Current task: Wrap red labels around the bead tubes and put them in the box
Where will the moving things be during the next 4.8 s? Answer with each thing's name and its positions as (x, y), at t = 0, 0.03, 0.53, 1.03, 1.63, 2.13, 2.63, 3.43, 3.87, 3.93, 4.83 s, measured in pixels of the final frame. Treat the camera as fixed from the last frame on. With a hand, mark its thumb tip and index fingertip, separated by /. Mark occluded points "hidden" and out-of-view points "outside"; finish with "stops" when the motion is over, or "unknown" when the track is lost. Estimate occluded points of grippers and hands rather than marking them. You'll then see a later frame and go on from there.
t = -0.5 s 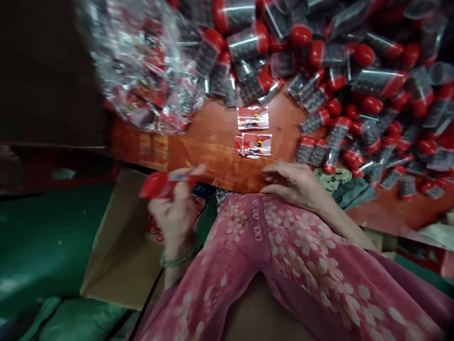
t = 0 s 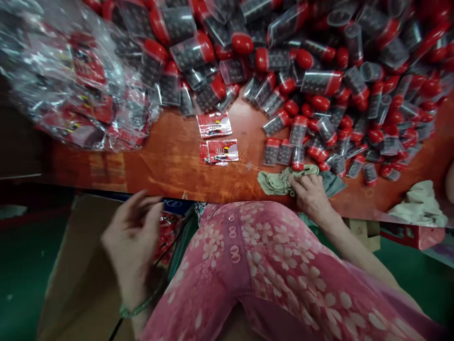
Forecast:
red-capped bead tube: (298, 131) (298, 131) (298, 131) (295, 130) (267, 136) (256, 142) (252, 143) (251, 165) (255, 162) (254, 161) (236, 166)
red label sleeve: (221, 152) (221, 152) (221, 152) (221, 152) (226, 148) (226, 144) (229, 151) (233, 172) (232, 171) (232, 170) (224, 174)
light green cloth: (284, 180) (283, 181) (296, 179) (261, 176) stops
left hand: (170, 213)/(159, 194) (191, 201)/(184, 183) (281, 182)/(280, 182) (251, 165)/(252, 147) (229, 158)/(231, 151) (219, 148)/(225, 151) (229, 156)/(225, 157) (236, 173)/(234, 173) (235, 173)/(233, 173) (235, 173)/(233, 172) (234, 175)/(232, 178)
right hand: (296, 186)/(287, 178) (296, 185)/(287, 179) (299, 162)/(303, 164) (287, 138)/(302, 116) (261, 146)/(265, 138) (257, 150)/(254, 140) (255, 152)/(249, 139) (253, 168)/(242, 166) (254, 166)/(245, 164) (255, 166)/(245, 164) (240, 171)/(226, 165)

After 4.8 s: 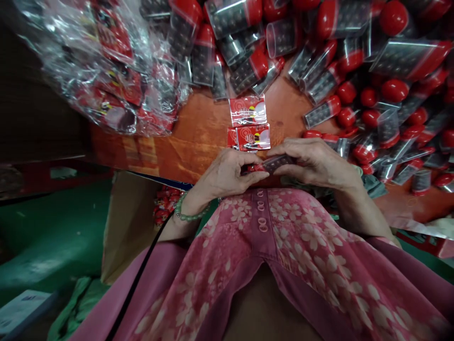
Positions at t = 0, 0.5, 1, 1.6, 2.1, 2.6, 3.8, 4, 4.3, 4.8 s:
red-capped bead tube: (271, 165) (270, 146) (249, 134) (253, 141) (162, 191) hidden hidden hidden hidden hidden
red label sleeve: (254, 169) (243, 150) (224, 118) (243, 136) (155, 192) hidden hidden hidden hidden hidden
red-capped bead tube: (323, 112) (323, 112) (323, 112) (323, 112) (323, 112) (323, 112) (316, 121) (307, 131) (292, 142) (297, 144)
red label sleeve: hidden hidden hidden hidden (250, 138) (250, 138) (258, 140) (257, 143) (254, 150) (254, 153)
left hand: (267, 173)/(263, 174) (258, 159)/(253, 126) (235, 132)/(230, 102) (257, 150)/(260, 139) (181, 193)/(172, 186) unknown
right hand: (275, 171)/(261, 162) (272, 152)/(268, 139) (258, 145)/(254, 136) (247, 173)/(266, 143) (248, 169)/(245, 152) (262, 149)/(257, 146) (312, 126)/(320, 109) (315, 137)/(319, 124) (299, 147)/(301, 134) (303, 146)/(305, 137)

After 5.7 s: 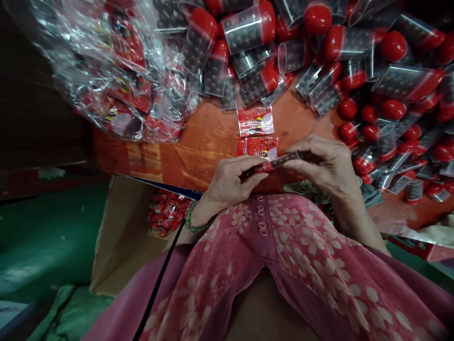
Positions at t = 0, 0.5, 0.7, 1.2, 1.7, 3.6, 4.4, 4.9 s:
red-capped bead tube: (282, 161) (276, 163) (278, 161) (275, 162) (275, 177) hidden hidden hidden
red label sleeve: (254, 170) (259, 171) (261, 170) (263, 176) (268, 191) hidden hidden hidden
red-capped bead tube: (259, 83) (259, 83) (259, 83) (259, 83) (259, 83) (259, 83) (259, 83) (282, 93)
left hand: (268, 177)/(269, 165) (274, 178)/(275, 162) (278, 171)/(276, 172) (280, 174)/(274, 179) (283, 176)/(282, 186) unknown
right hand: (282, 166)/(280, 160) (276, 162)/(279, 159) (278, 163)/(279, 160) (276, 162)/(283, 158) (271, 158)/(275, 160) (266, 170)/(264, 156) (274, 155)/(264, 154) (254, 95)/(247, 95)

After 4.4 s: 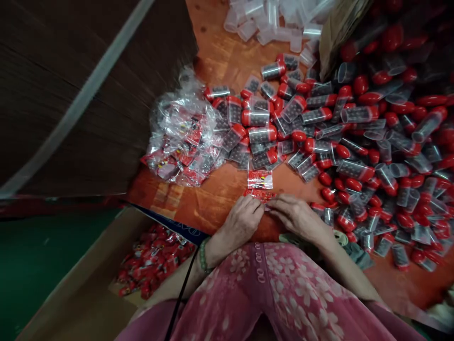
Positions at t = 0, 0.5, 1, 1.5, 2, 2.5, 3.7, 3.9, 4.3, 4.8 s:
red-capped bead tube: (265, 158) (279, 168) (300, 182) (288, 207) (276, 208) (273, 206) (267, 216) (246, 223) hidden hidden
red label sleeve: (264, 196) (264, 200) (261, 205) (259, 210) (256, 214) (257, 215) (263, 220) (244, 224) hidden hidden
left hand: (260, 211)/(262, 210) (260, 208)/(263, 209) (266, 207)/(262, 206) (269, 215)/(264, 213) (269, 220)/(268, 210) (273, 222)/(269, 213) (272, 218)/(272, 218) (248, 222)/(248, 219) unknown
right hand: (272, 206)/(265, 204) (262, 164)/(256, 163) (295, 186)/(308, 164) (290, 215)/(295, 199) (277, 214)/(275, 199) (276, 212)/(277, 198) (266, 225)/(264, 206) (257, 234)/(253, 210) (263, 217)/(263, 195) (272, 208)/(265, 203)

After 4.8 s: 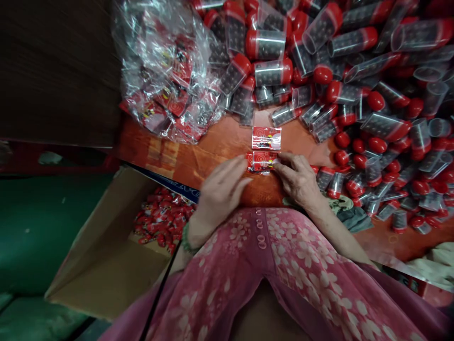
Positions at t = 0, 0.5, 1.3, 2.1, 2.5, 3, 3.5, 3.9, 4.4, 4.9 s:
red-capped bead tube: (303, 97) (303, 97) hidden (276, 159) (309, 155) (290, 167) (287, 168) (286, 167) (283, 168) (282, 169)
red label sleeve: (264, 161) (269, 153) (270, 154) (262, 159) (262, 164) (260, 168) (263, 169) (265, 168) (267, 168) (273, 174)
left hand: (245, 181)/(248, 164) (265, 163)/(268, 164) (274, 159)/(271, 161) (267, 163)/(267, 164) (271, 172)/(265, 168) (274, 176)/(269, 173) (274, 179)/(273, 176) (277, 179)/(278, 172) (278, 175)/(278, 177) (285, 173)/(282, 179)
right hand: (277, 171)/(270, 166) (279, 161)/(274, 156) unknown

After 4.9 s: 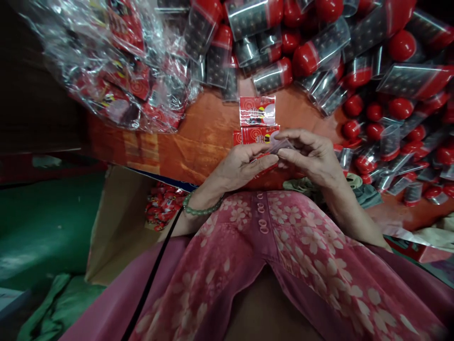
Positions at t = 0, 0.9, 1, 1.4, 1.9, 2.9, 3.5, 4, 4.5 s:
red-capped bead tube: (278, 152) (272, 164) (272, 164) (268, 183) hidden hidden hidden hidden hidden
red label sleeve: (264, 163) (267, 176) (267, 176) (264, 191) (140, 216) hidden hidden hidden hidden
red label sleeve: hidden (238, 142) (238, 142) (238, 142) (238, 142) (237, 144) (253, 162) (272, 167) (276, 162)
left hand: (281, 158)/(279, 163) (280, 160)/(281, 172) (280, 160)/(281, 172) (278, 175)/(278, 186) (154, 214)/(153, 216) (226, 153)/(234, 148) (253, 183)/(253, 157) (274, 172)/(270, 177) (278, 169)/(278, 172)
right hand: (276, 155)/(273, 140) (266, 173)/(266, 142) (266, 172)/(266, 143) (266, 181)/(258, 163) (274, 158)/(269, 141) (276, 144)/(269, 142) (262, 167)/(257, 169) (279, 173)/(278, 176) (284, 167)/(275, 166)

